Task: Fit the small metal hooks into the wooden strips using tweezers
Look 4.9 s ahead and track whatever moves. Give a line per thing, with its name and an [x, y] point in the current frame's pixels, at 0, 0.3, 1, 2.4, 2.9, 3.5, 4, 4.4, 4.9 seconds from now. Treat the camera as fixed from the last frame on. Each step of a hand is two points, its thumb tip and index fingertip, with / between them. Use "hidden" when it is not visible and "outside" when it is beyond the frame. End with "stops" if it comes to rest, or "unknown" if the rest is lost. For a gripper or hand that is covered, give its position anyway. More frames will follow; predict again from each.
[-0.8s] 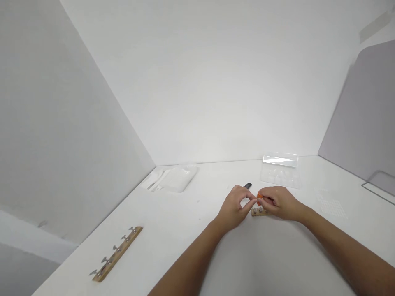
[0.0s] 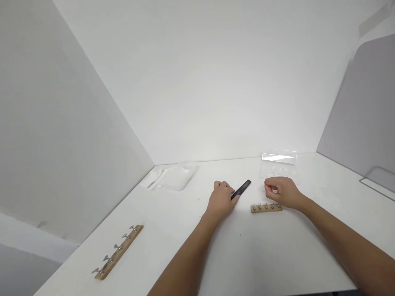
black nail file: [238, 192] [241, 191] [251, 187] [250, 187] [250, 188] [252, 186] [251, 186] [242, 183] [235, 189]
clear artificial nail tip: [265, 186] [264, 186] [264, 179] [261, 180] [260, 180] [261, 174] [259, 178] [258, 182] [256, 183]
left hand: [237, 195]/[235, 194] [237, 194]/[237, 194] [250, 189]/[254, 187] [250, 188]/[251, 192] [251, 187]/[252, 193] [250, 188]/[252, 196] [249, 188]/[251, 197] [240, 185]/[241, 186] [243, 186]/[244, 187]
right hand: [270, 189]/[277, 190] [267, 190]/[274, 192] [265, 182]/[272, 189] [263, 181]/[270, 190] [262, 180]/[269, 189] [262, 178]/[270, 188] [260, 181]/[268, 190] [262, 179]/[265, 188] [260, 181]/[263, 187]

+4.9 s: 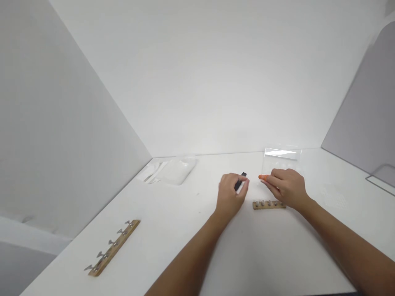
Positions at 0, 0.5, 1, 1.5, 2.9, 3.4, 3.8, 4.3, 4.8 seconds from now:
clear artificial nail tip: [259, 178] [257, 184] [260, 187] [261, 189] hidden hidden hidden hidden hidden
left hand: [245, 182]/[247, 182] [258, 182]/[259, 187] [261, 185]/[259, 189] [264, 188]/[261, 192] [265, 201]/[266, 203] [264, 201]/[266, 203] [267, 202]/[272, 203] [272, 204]/[280, 203] [278, 203]/[280, 205]
right hand: [264, 177]/[267, 184] [265, 180]/[263, 185] [260, 191]/[261, 181] [262, 193]/[260, 186] [276, 206]/[278, 201] [275, 208]/[280, 203] [275, 208]/[280, 204] [278, 208]/[280, 199] [276, 178]/[280, 184]

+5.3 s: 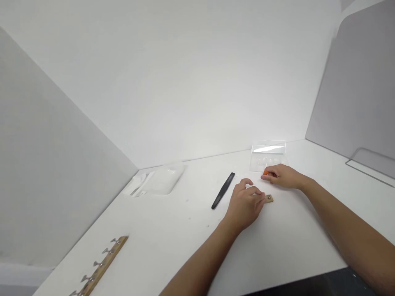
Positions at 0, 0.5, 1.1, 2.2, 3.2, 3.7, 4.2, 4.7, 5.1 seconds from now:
left hand: [264, 197]/[266, 200] [264, 197]/[266, 199] [232, 181]/[238, 178] [236, 193]/[237, 195] [234, 191]/[241, 193] [240, 182]/[242, 183] [244, 183]/[242, 185] [226, 184]/[224, 181] [226, 187]/[225, 186]
right hand: [261, 176]/[268, 182] [261, 173]/[265, 182] [265, 166]/[264, 178] [265, 167]/[265, 179] [264, 168]/[265, 180] [252, 181]/[251, 177] [244, 183]/[245, 183] [251, 179]/[252, 183] [252, 183]/[254, 187]

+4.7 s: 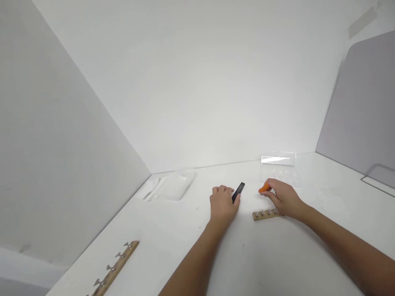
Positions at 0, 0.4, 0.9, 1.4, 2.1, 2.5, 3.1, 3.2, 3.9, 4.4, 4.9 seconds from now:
black nail file: [236, 195] [236, 194] [254, 193] [255, 193] [255, 192] [254, 192] [255, 191] [254, 191] [255, 189] stops
clear artificial nail tip: [260, 193] [259, 197] [257, 192] [257, 193] [258, 190] [258, 189] [260, 186] [259, 188] [258, 187] [256, 190] [259, 182]
left hand: [237, 193]/[234, 190] [236, 196]/[235, 196] [253, 195]/[254, 195] [254, 196]/[255, 195] [254, 196]/[255, 195] [253, 196]/[254, 195] [254, 196]/[254, 195] [254, 196]/[254, 195] [253, 193]/[253, 194] [252, 192]/[253, 194] [252, 192]/[251, 191]
right hand: [263, 190]/[264, 193] [263, 194]/[265, 198] [261, 188]/[263, 194] [260, 189]/[264, 194] [259, 190]/[259, 191] [261, 189]/[260, 190] [264, 184]/[266, 190] [263, 186]/[265, 192] [262, 183]/[263, 187] [261, 185]/[262, 189] [262, 181]/[264, 186]

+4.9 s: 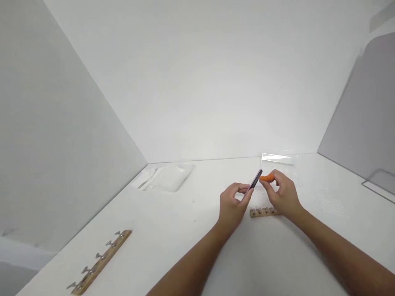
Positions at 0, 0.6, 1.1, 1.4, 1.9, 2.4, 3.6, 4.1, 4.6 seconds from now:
black nail file: [253, 184] [239, 188] [244, 182] stops
clear artificial nail tip: [259, 180] [262, 180] [257, 191] [257, 189] [257, 191] [259, 193] [256, 195] [258, 197] hidden
left hand: [251, 190]/[250, 189] [238, 183]/[239, 179] [257, 192]/[259, 189] [256, 192]/[258, 188] [260, 195]/[259, 191] [260, 194]/[259, 191] [263, 194]/[250, 185] [262, 195]/[250, 187] [248, 189]/[245, 187]
right hand: [262, 179]/[264, 185] [264, 178]/[268, 184] [262, 188]/[263, 195] [261, 188]/[266, 197] [259, 189]/[267, 200] [262, 188]/[272, 202] [257, 199]/[260, 188] [258, 202]/[258, 194] [279, 206]/[286, 196]

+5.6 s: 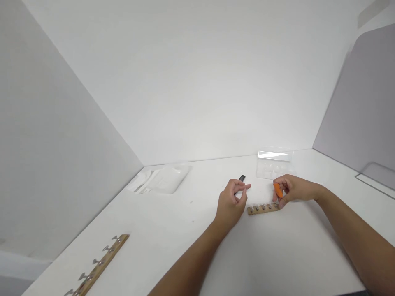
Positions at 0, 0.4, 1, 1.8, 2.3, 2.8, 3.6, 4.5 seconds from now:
right hand: [280, 210]/[283, 198] [279, 210]/[283, 199] [280, 212]/[280, 200] [281, 212]/[274, 200] [280, 212]/[276, 200] [275, 203]/[274, 196] [275, 207]/[280, 204] [277, 204]/[284, 196]

